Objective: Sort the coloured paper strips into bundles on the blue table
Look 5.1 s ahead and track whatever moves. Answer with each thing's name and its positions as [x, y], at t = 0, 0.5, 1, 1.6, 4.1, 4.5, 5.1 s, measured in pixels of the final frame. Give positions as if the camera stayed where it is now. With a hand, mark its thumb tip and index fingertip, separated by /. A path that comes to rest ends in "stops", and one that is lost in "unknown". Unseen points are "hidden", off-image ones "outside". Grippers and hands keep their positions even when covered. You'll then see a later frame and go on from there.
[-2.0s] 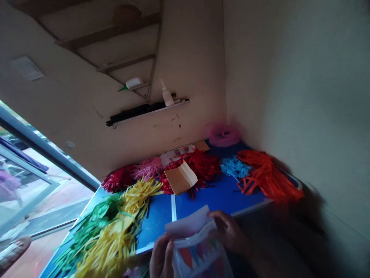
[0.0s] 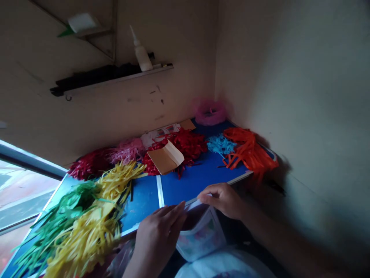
clear plastic packet with colourful printed insert: [199, 230] [171, 234] [156, 245] [158, 252] [200, 224] [197, 230] [194, 228]
left hand: [183, 213]/[188, 203] [165, 221]/[171, 214] [153, 242]/[146, 229] [156, 241]/[160, 230] [181, 226]/[191, 217] [182, 229]/[191, 221] [172, 234]/[181, 217]
right hand: [198, 196]/[197, 199] [182, 208]/[182, 208] [169, 221]/[166, 222] [167, 229]/[169, 230] unknown

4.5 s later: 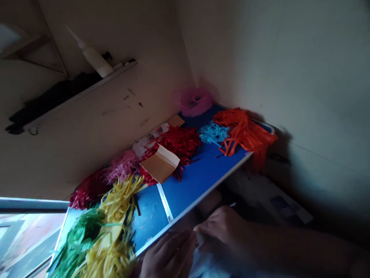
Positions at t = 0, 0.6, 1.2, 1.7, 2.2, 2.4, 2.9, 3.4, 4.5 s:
clear plastic packet with colourful printed insert: [199, 253] [195, 252] [167, 243] outside stops
brown paper envelope: [160, 164] [160, 164] [158, 167] [135, 180] [149, 228] [149, 225] [146, 227] [145, 228] [146, 218]
left hand: [189, 246]/[196, 235] [181, 252]/[185, 231] [166, 214]/[167, 211] [141, 211]/[112, 210] [115, 237]/[132, 223] [115, 234]/[134, 224] [115, 238]/[132, 226] [119, 236]/[133, 229] [114, 226]/[134, 210]
right hand: [199, 250]/[202, 245] [201, 234]/[187, 224] [167, 175]/[166, 174] [128, 197]/[135, 201] [124, 224]/[121, 221] [128, 226]/[118, 229] [129, 230]/[121, 233] [131, 228]/[123, 229] [142, 253]/[134, 260]

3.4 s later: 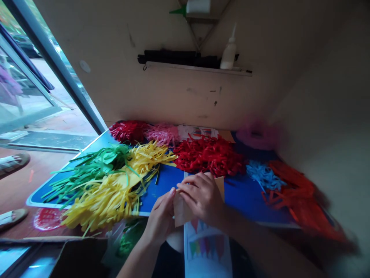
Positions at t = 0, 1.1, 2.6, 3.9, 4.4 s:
clear plastic packet with colourful printed insert: [206, 243] [206, 243] [271, 265] [276, 267] [277, 268]
brown paper envelope: [191, 202] [193, 195] [188, 165] stops
left hand: [177, 190]/[180, 194] [171, 178]/[179, 178] [226, 251]/[239, 234] [246, 262]/[243, 241] [240, 255]/[250, 250]
right hand: [182, 193]/[176, 187] [198, 224]/[186, 223] [272, 269]/[263, 261] [273, 265]/[267, 248] [255, 253]/[265, 228]

